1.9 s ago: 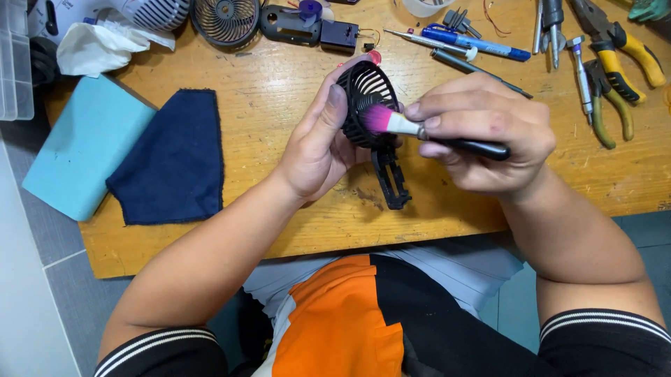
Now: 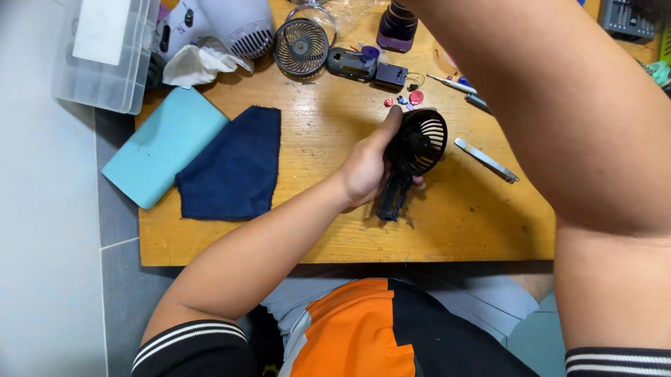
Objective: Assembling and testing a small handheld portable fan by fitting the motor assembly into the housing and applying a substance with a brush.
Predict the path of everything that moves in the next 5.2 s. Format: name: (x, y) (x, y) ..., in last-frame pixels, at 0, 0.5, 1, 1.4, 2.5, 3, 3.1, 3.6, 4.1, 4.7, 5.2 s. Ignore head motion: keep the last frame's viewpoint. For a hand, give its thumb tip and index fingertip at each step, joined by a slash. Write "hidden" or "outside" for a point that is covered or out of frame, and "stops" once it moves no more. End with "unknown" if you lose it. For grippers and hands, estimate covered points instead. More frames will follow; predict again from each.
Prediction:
black fan housing with motor and handle frame: (413, 153) (418, 156) (399, 144) (395, 143) (436, 200) (424, 175) (422, 173) (429, 173) stops
pink-bristled brush with black handle: hidden hidden hidden (476, 126) (462, 127) (463, 147) (463, 147) (465, 142) (466, 139) (434, 118) (441, 114)
small propeller with purple hub: (369, 53) (369, 53) (369, 53) (369, 53) hidden hidden hidden (445, 121) (386, 119) (389, 110) (397, 111)
left hand: (402, 103)/(429, 136) (410, 112)/(429, 136) (374, 104)/(421, 124) (369, 101)/(418, 91) (445, 207)/(455, 169) (431, 175)/(423, 133) (431, 174)/(421, 133) (427, 147)/(422, 102) (403, 120)/(391, 116) (378, 102)/(405, 84) (384, 105)/(406, 81)

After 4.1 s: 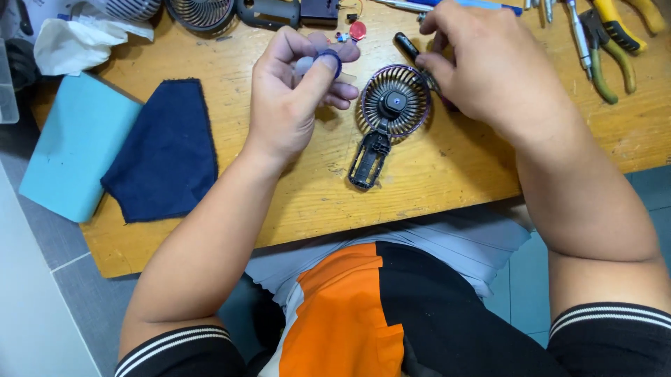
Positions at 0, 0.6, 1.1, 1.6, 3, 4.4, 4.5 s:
pink-bristled brush with black handle: (424, 69) (362, 51) (367, 44) (374, 79) (440, 28) (433, 65) (429, 55)
small propeller with purple hub: (326, 63) (329, 51) (338, 50) (335, 56) (353, 68) (371, 110) (375, 114)
left hand: (334, 60)/(320, 59) (303, 42)/(334, 12) (311, 46)/(335, 8) (312, 44)/(341, 9) (348, 81)/(345, 17) (383, 116)/(374, 60) (387, 117)/(381, 65)
right hand: (426, 50)/(432, 30) (369, 49)/(374, 32) (353, 63)/(361, 49) (364, 97)/(369, 74) (420, 43)/(436, 21) (449, 89)/(417, 65) (446, 88)/(414, 66)

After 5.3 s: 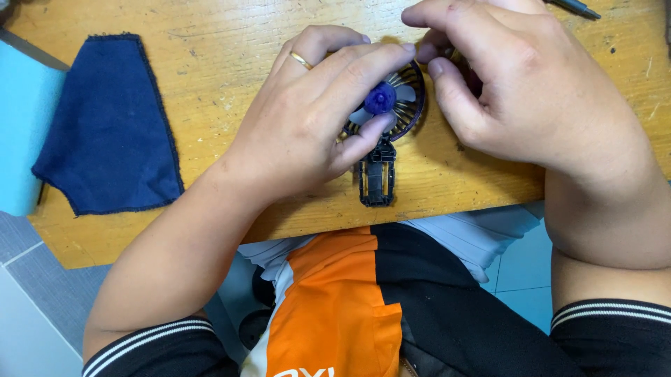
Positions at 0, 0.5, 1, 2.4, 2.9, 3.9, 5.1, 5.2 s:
black fan housing with motor and handle frame: (384, 117) (382, 119) (385, 122) (399, 52) (396, 125) (391, 92) (378, 97) (369, 92)
small propeller with purple hub: (380, 98) (379, 94) (384, 97) (390, 101) (392, 154) (389, 131) (391, 135) (387, 128)
left hand: (390, 112)/(403, 50) (387, 110)/(391, 44) (384, 113)/(392, 50) (367, 130)/outside (368, 143)/(368, 76) (374, 137)/(362, 71) (392, 167)/(340, 85) (389, 162)/(343, 55)
right hand: (441, 56)/(411, 20) (433, 77)/(411, 72) (405, 105)/(393, 97) (406, 118)/outside (411, 137)/(417, 65) (402, 138)/(411, 51) (404, 141)/(425, 97) (400, 137)/(413, 78)

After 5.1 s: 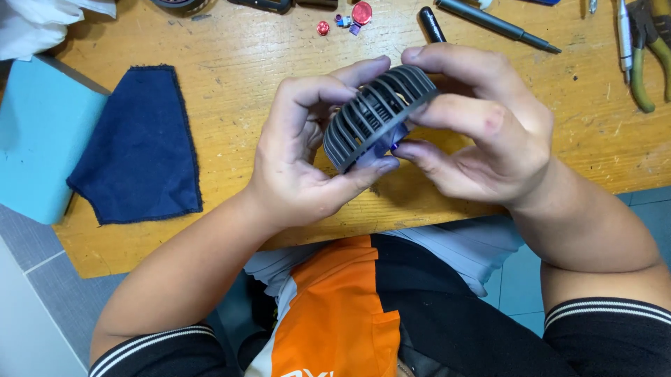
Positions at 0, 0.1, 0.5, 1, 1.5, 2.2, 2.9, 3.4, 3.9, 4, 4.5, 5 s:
black fan housing with motor and handle frame: (377, 115) (369, 112) (372, 109) (380, 116) (381, 119) (383, 119) (367, 117) (386, 213) (354, 115) (330, 89) (317, 72) (320, 75)
small propeller with purple hub: (390, 141) (387, 136) (397, 98) (407, 114) (406, 117) (408, 119) (388, 103) (404, 215) (372, 101) (347, 69) hidden hidden
black spiral fan grille with handle cover: (204, 4) (204, 4) hidden hidden hidden hidden hidden hidden (438, 6) (428, 33) (361, 60) (355, 72)
left hand: (392, 170)/(348, 101) (389, 165)/(351, 77) (384, 160)/(359, 28) (396, 173)/(384, 50) (394, 176)/(383, 51) (397, 177)/(387, 54) (383, 166)/(378, 43) (372, 241)/(432, 176) (368, 160)/(357, 45) (359, 136)/(318, 12) (347, 118)/outside (353, 123)/outside
right hand: (401, 147)/(417, 110) (397, 144)/(407, 95) (401, 127)/(408, 68) (397, 133)/(402, 94) (392, 134)/(399, 101) (399, 136)/(405, 103) (447, 92)/(432, 35) unknown

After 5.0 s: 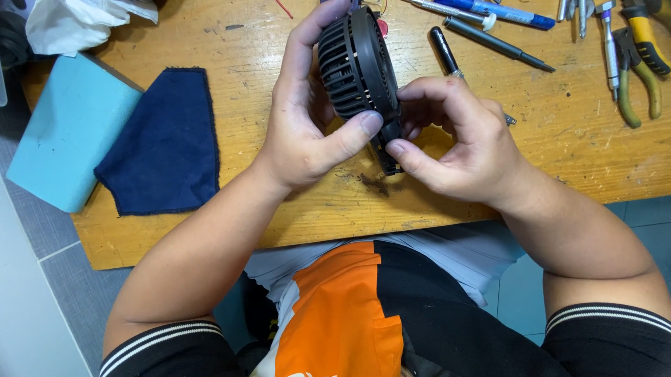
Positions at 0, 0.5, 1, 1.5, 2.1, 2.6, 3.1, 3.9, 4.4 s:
black fan housing with motor and handle frame: hidden (353, 76) (376, 74) (388, 65) hidden hidden (356, 295) (392, 169) hidden
small propeller with purple hub: hidden hidden hidden hidden hidden hidden (364, 292) (393, 142) hidden
black spiral fan grille with handle cover: (377, 75) (376, 85) (379, 99) (377, 93) (378, 80) (405, 50) (427, 40) hidden hidden
left hand: (375, 118)/(341, 7) (376, 139)/(341, 18) (373, 165)/(343, 31) (378, 146)/(342, 24) (382, 123)/(343, 17) (368, 85)/(335, 11) (359, 167)/(380, 91) (371, 117)/(372, 51) (357, 92)/(358, 75)
right hand: (390, 149)/(402, 96) (386, 154)/(404, 106) (390, 162)/(408, 120) (386, 159)/(404, 114) (391, 151)/(400, 106) (418, 106)/(424, 62) (448, 81)/(459, 43) unknown

